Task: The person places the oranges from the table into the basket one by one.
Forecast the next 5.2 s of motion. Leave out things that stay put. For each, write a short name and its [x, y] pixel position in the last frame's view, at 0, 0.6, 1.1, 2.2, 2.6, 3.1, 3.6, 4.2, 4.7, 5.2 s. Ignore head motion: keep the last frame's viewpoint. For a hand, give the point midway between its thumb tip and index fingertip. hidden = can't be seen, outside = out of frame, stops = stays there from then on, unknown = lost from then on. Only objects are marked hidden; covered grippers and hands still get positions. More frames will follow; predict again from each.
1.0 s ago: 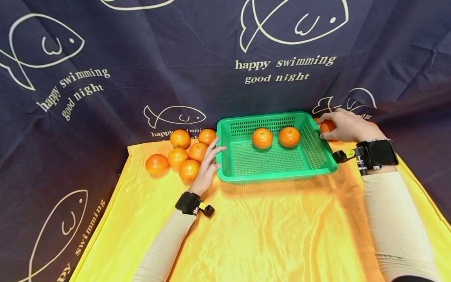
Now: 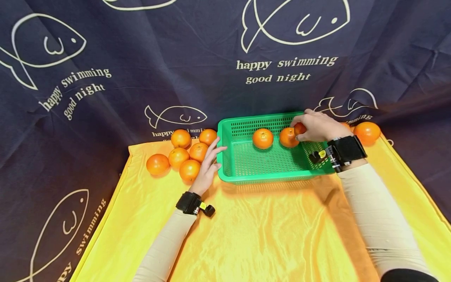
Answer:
orange: [302, 130] [286, 131] [272, 133] [248, 137] [244, 137] [238, 132] [235, 135] [236, 139] stops
right hand: [294, 134] [278, 135] [264, 139] [239, 143] [235, 144] [229, 137] [226, 141] [227, 145] [228, 147] [228, 150]

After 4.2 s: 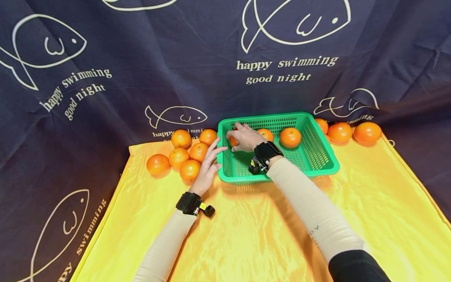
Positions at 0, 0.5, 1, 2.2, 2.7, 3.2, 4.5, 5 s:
right hand: [227, 146] [228, 147] [229, 150] [227, 145] [226, 144] [226, 137] [251, 127] [269, 124]

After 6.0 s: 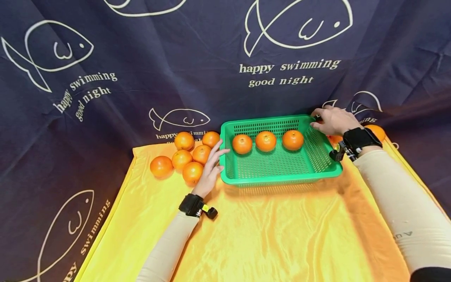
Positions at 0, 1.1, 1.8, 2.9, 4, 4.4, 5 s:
orange: [340, 138] [340, 138] [340, 134] [340, 135] [341, 128] [348, 123] [351, 120]
right hand: [310, 120] [333, 130] [335, 132] [336, 135] [338, 127] [345, 121] [347, 118]

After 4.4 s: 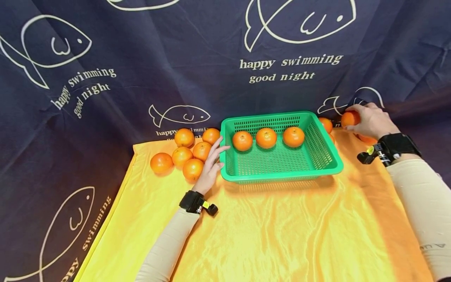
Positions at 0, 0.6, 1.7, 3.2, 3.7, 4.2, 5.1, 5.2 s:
orange: [350, 120] [353, 117] [319, 117] [283, 131] [283, 139] [281, 142] [280, 148] [280, 148]
right hand: [347, 118] [349, 114] [313, 117] [277, 134] [277, 142] [275, 146] [277, 152] [277, 152]

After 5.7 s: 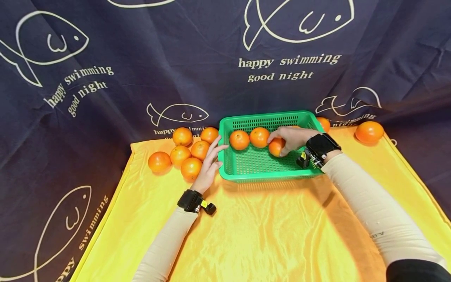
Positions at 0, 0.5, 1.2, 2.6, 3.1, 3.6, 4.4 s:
right hand: [274, 149] [275, 139] [294, 126] [323, 136] [319, 139] [317, 147] [318, 147]

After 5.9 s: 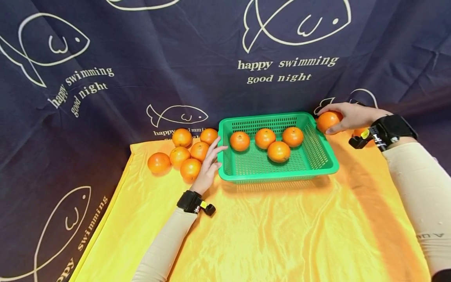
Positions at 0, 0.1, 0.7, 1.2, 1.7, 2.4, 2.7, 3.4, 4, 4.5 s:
orange: [328, 122] [326, 122] [312, 121] [303, 122] [299, 133] [298, 147] [297, 148] [297, 153] [297, 153] [300, 156]
right hand: [322, 125] [320, 124] [305, 124] [296, 126] [294, 139] [293, 152] [292, 152] [291, 156] [290, 156] [292, 151]

